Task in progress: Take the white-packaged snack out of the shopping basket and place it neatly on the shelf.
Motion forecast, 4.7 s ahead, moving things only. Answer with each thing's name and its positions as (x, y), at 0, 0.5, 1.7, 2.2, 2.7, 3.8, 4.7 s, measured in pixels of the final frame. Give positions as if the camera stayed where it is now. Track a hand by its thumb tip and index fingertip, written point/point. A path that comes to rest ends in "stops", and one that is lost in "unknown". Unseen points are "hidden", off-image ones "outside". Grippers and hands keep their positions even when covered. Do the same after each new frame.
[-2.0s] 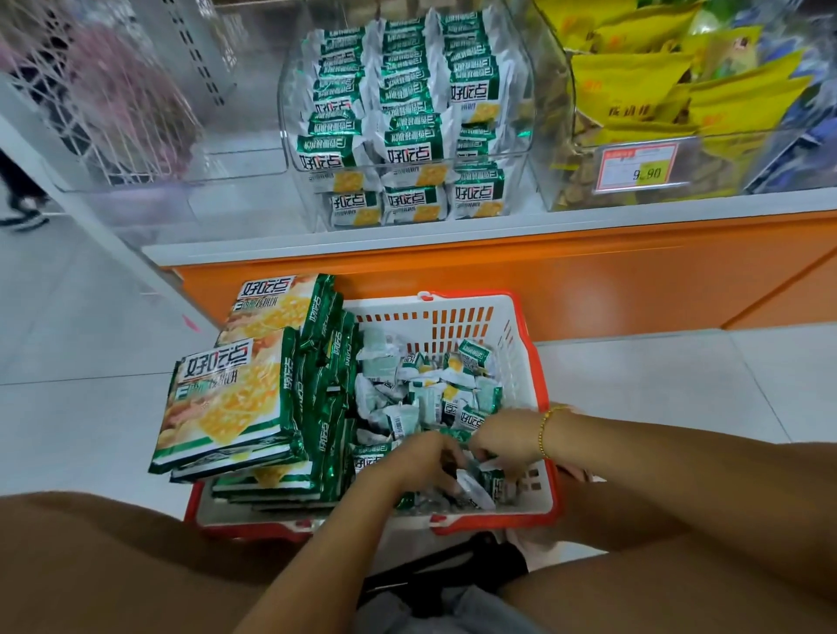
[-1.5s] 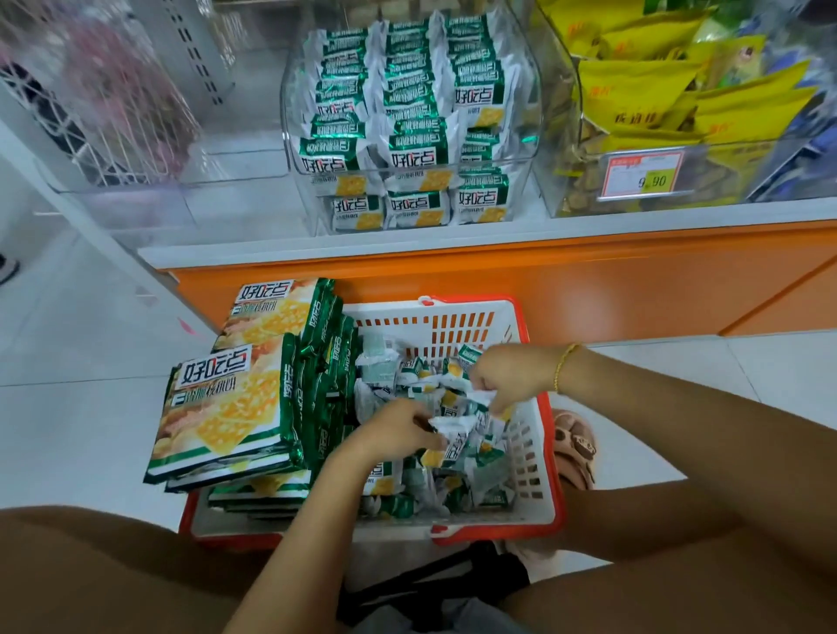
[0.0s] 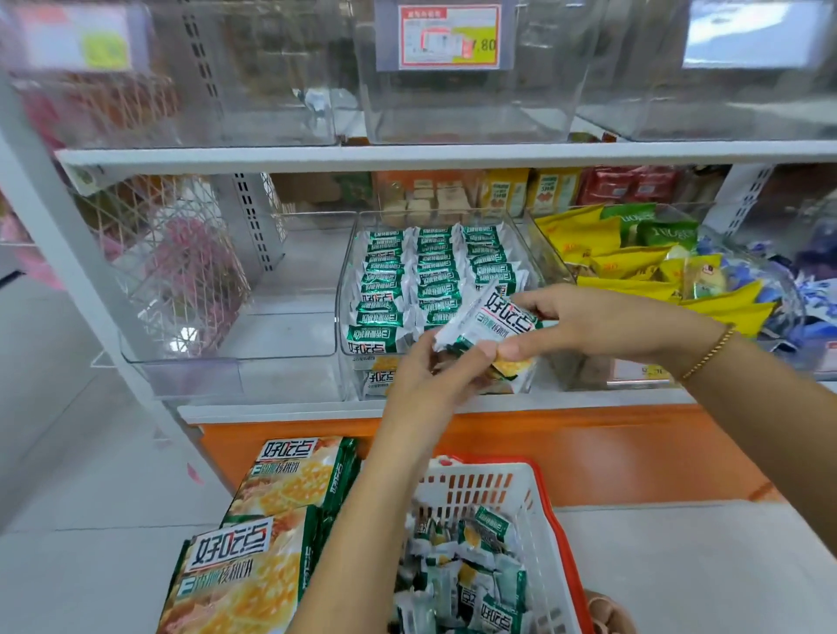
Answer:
small white-green snack packet: (497, 328) (499, 274) (490, 297) (503, 316) stops
small white-green snack packet: hidden hidden hidden hidden hidden (421, 609) (475, 592)
small white-green snack packet: hidden hidden hidden hidden hidden (471, 628) (475, 520)
left hand: (501, 344)/(474, 330) (480, 329)/(476, 315) (474, 343)/(470, 306) (474, 462)/(474, 477) outside (426, 606)/outside (474, 594)/(471, 589)
right hand: (489, 355)/(479, 319) (521, 275)/(522, 262) (503, 305)/(488, 298) (487, 403)/(523, 399) outside/(492, 615) outside/(465, 590) (466, 523)/(461, 492)

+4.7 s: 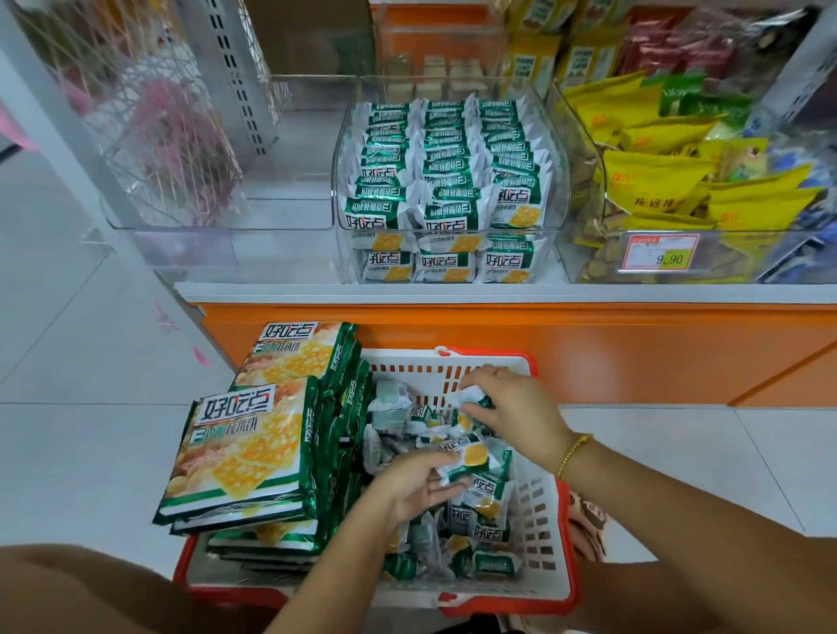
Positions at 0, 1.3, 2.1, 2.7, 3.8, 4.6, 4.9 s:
small white-green snack packet: (464, 460) (450, 362) hidden hidden hidden hidden hidden
small white-green snack packet: (469, 400) (460, 324) (554, 153) (553, 158) (523, 206) stops
left hand: (463, 461)/(461, 459) (474, 341)/(441, 333) (520, 122)/(516, 118) (492, 167)/(485, 170) (466, 171)/(470, 173) (464, 185)/(453, 178) (529, 200)/(529, 153)
right hand: (460, 402)/(457, 376) (453, 328)/(467, 327) (543, 168)/(534, 129) (546, 172)/(533, 112) (512, 211)/(519, 177) (510, 223)/(498, 162) (542, 210)/(517, 167)

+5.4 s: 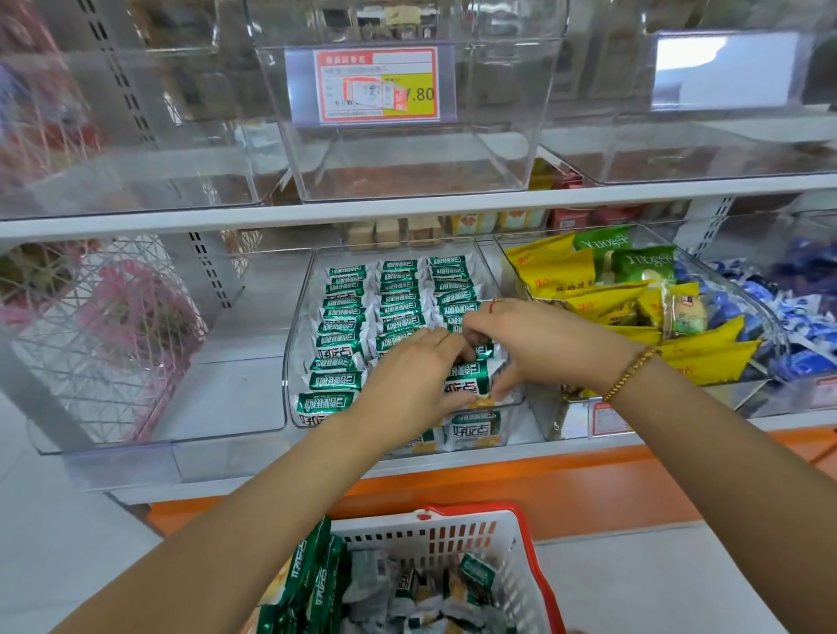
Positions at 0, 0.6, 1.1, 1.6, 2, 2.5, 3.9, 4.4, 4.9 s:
small white-green snack packet: (468, 382) hidden hidden hidden hidden (477, 404) stops
small white-green snack packet: hidden hidden hidden hidden hidden hidden outside outside (287, 549)
small white-green snack packet: hidden hidden hidden hidden hidden hidden (467, 626) outside (288, 531)
left hand: (478, 391)/(472, 347) (514, 446)/(482, 386) (532, 468)/(491, 376) (542, 423)/(499, 341) (529, 426)/(500, 352) (410, 618)/outside outside outside (272, 531)/(309, 513)
right hand: (488, 398)/(476, 346) (519, 335)/(471, 346) (501, 325)/(510, 325) (486, 325)/(496, 323) (503, 324)/(504, 337) (467, 535)/(485, 527) (485, 620)/(451, 589) (471, 574)/(433, 626) (342, 519)/(298, 493)

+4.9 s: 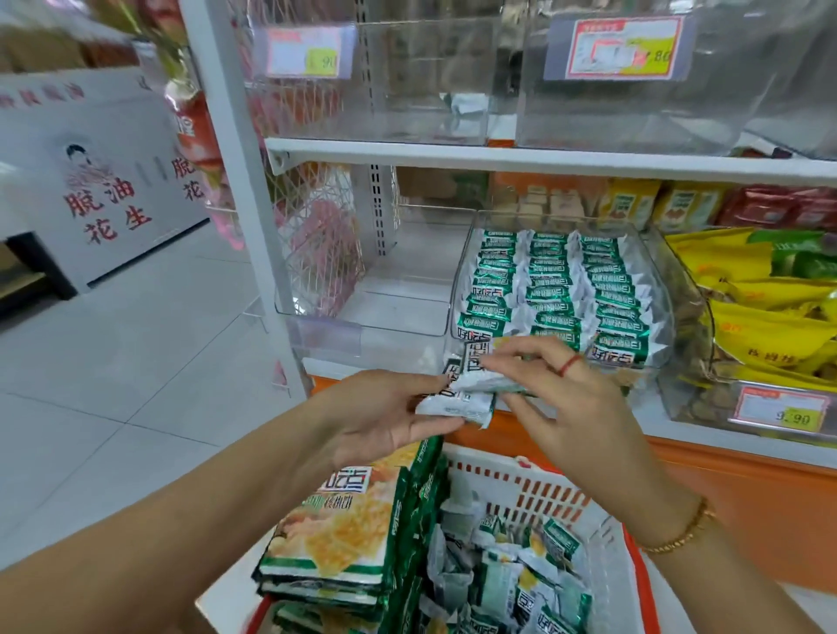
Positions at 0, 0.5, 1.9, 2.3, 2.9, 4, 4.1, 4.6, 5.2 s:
small white-green snack packet: (455, 403) (407, 371) hidden hidden hidden hidden hidden hidden hidden
small white-green snack packet: (485, 366) (410, 333) (367, 267) stops
small white-green snack packet: hidden hidden hidden hidden hidden hidden hidden (462, 483) (412, 404)
small white-green snack packet: hidden hidden hidden hidden hidden (461, 513) (460, 511) (478, 444) (427, 362)
left hand: (452, 383)/(470, 388) (416, 341)/(417, 331) (321, 316)/(336, 297) (328, 314)/(343, 296) (398, 414)/(379, 415) (402, 476)/(402, 477) (402, 468)/(402, 469) (439, 464)/(433, 478) (399, 357)/(439, 388)
right hand: (506, 388)/(481, 356) (403, 323)/(414, 291) (369, 268)/(383, 253) (356, 275)/(394, 252) (412, 341)/(435, 346) (449, 509)/(477, 509) (450, 510)/(478, 508) (466, 450)/(483, 440) (432, 419)/(434, 344)

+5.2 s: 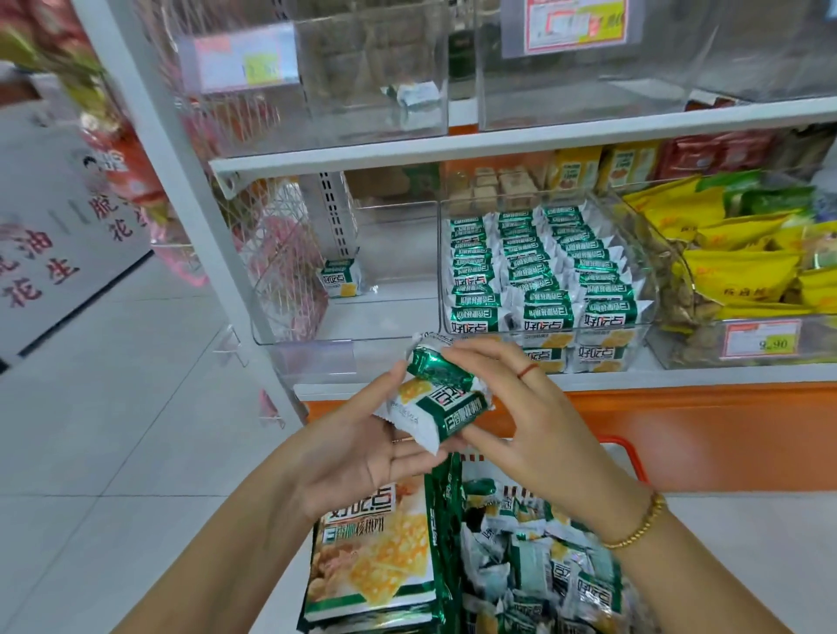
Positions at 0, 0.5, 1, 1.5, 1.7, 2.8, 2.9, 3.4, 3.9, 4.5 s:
small white-green snack packet: (432, 412) (414, 419) (424, 422) (383, 372) (354, 361) hidden hidden hidden hidden hidden
small white-green snack packet: (438, 366) (418, 353) (438, 356) (435, 324) (391, 339) (321, 261) (328, 271) (330, 290) stops
left hand: (410, 367)/(453, 389) (404, 374)/(430, 369) (424, 405)/(440, 397) (377, 370)/(386, 372) (367, 361)/(376, 363) (299, 311)/(300, 304) (297, 327)/(305, 316) (294, 338)/(291, 304) (300, 348)/(300, 322) (422, 436)/(393, 458)
right hand: (454, 423)/(443, 346) (476, 393)/(422, 370) (437, 361)/(439, 342) (447, 325)/(444, 309) (401, 334)/(404, 318) (319, 264)/(330, 268) (326, 276)/(341, 272) (325, 310)/(331, 270) (324, 305)/(330, 261) (430, 394)/(451, 386)

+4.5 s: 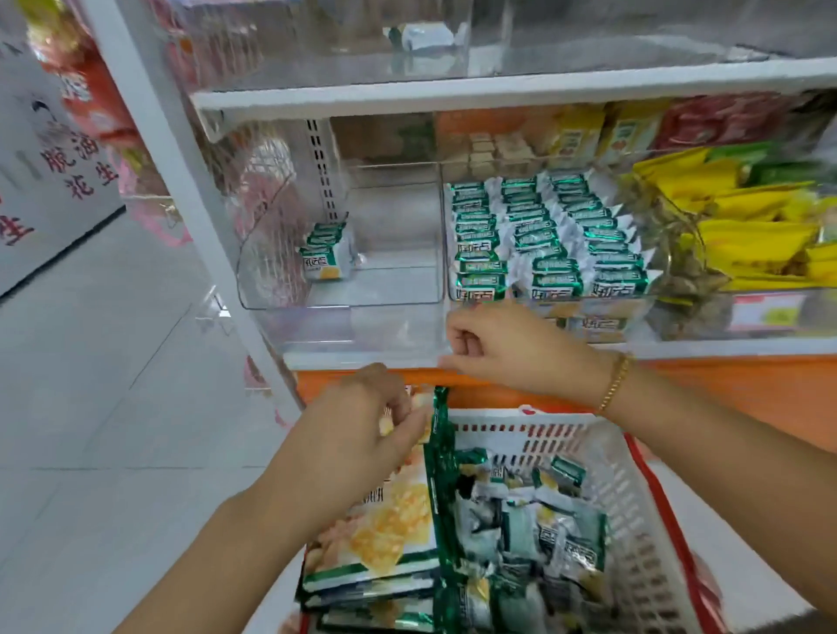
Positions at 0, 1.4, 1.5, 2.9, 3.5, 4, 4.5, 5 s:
small white-green snack packet: hidden outside (561, 621) (441, 343) hidden hidden hidden hidden
small white-green snack packet: hidden (565, 540) (577, 495) (470, 318) (320, 239) (310, 280) (317, 279) (319, 280)
left hand: (435, 406)/(404, 428) (555, 628)/outside (568, 593)/(558, 614) (458, 306)/(473, 305) (289, 283)/(281, 264) (290, 311)/(295, 297) (297, 317)/(297, 294) (382, 344)/(362, 359)
right hand: (438, 363)/(460, 355) (565, 532)/(604, 523) (581, 492)/(623, 485) (497, 345)/(475, 323) (309, 254)/(327, 239) (309, 296)/(302, 258) (310, 294)/(305, 246) (370, 318)/(398, 315)

